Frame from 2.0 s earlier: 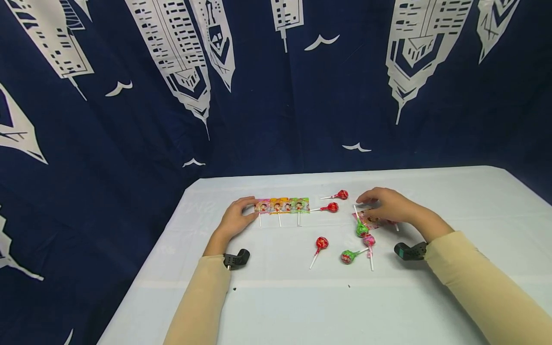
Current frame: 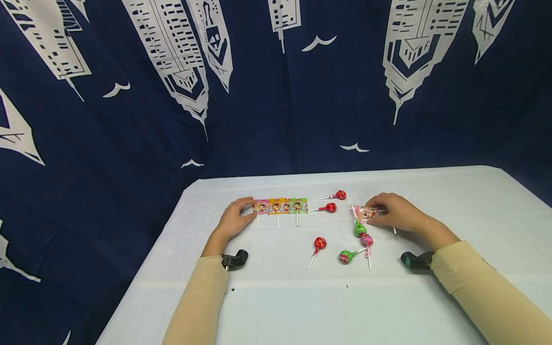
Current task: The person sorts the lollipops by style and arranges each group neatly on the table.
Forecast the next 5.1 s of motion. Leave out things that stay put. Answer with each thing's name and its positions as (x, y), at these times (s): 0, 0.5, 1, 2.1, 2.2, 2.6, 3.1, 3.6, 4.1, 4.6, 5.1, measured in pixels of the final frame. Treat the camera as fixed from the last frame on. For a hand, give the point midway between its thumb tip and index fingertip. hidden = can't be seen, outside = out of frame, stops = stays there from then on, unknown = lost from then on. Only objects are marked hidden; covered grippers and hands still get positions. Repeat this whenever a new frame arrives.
flat lollipop in pink wrapper: (366, 213) (363, 210) (360, 199) (330, 198) (327, 198) (314, 195) (312, 199) (312, 200) (320, 199) (313, 203) (313, 202)
right hand: (371, 216) (369, 209) (370, 197) (340, 195) (337, 195) (325, 196) (321, 201) (323, 201) (331, 200) (329, 204) (320, 202)

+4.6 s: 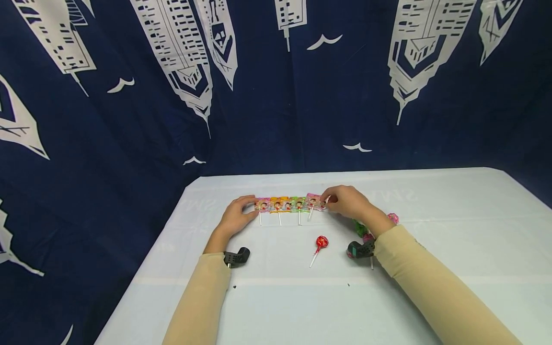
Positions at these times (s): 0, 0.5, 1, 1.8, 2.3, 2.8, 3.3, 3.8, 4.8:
left hand: (264, 205) (264, 205) (264, 206) (264, 205) (264, 206) (264, 206) (263, 203) (269, 195) (327, 230)
right hand: (332, 204) (323, 201) (326, 207) (327, 207) (327, 196) (338, 195) (350, 202) (358, 222) (358, 250)

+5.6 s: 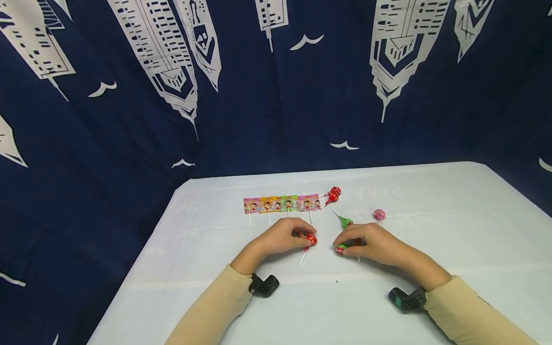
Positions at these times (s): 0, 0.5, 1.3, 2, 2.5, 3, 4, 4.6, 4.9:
red round lollipop: (310, 241) (310, 242) (300, 235) (262, 230) (244, 233) stops
green round lollipop: (342, 249) (341, 250) (340, 249) (340, 249) (340, 249) (340, 249) (339, 249) (335, 238) (334, 234)
left hand: (319, 239) (319, 242) (308, 235) (270, 229) (252, 231) stops
right hand: (343, 250) (343, 250) (342, 250) (343, 250) (343, 250) (343, 250) (344, 249) (341, 241) (340, 236)

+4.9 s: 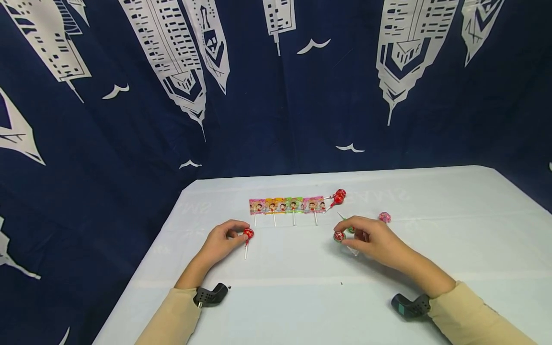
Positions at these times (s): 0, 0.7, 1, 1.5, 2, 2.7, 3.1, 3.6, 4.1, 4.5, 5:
green round lollipop: (339, 236) (333, 231) (318, 225) (292, 226) (272, 232) (260, 233) stops
right hand: (345, 238) (336, 230) (323, 225) (297, 222) (278, 229) (265, 228) stops

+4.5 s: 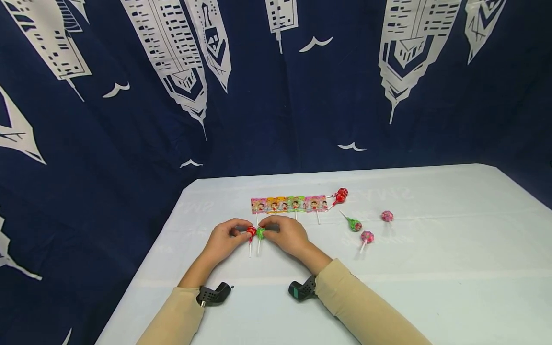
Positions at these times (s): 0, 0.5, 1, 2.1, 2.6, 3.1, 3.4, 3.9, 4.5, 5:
right hand: (267, 229) (267, 229) (268, 224) (301, 216) (340, 218) (363, 225) (368, 227) (370, 231) (369, 235) (368, 236)

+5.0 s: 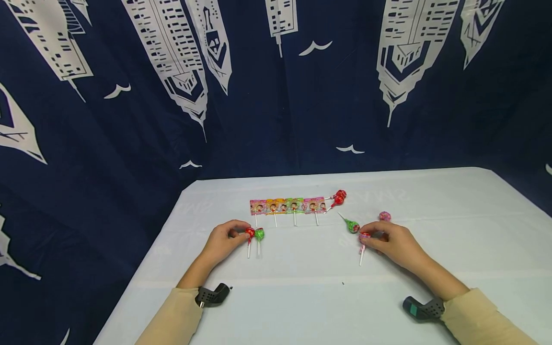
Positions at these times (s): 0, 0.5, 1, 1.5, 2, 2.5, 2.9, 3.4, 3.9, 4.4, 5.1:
pink round lollipop: (365, 238) (364, 237) (362, 237) (354, 235) (338, 230) (318, 227) (303, 229) (290, 229) (279, 233) (271, 232) (269, 233)
right hand: (366, 237) (367, 237) (364, 237) (356, 236) (340, 231) (321, 228) (306, 229) (293, 230) (282, 232) (275, 231) (274, 231)

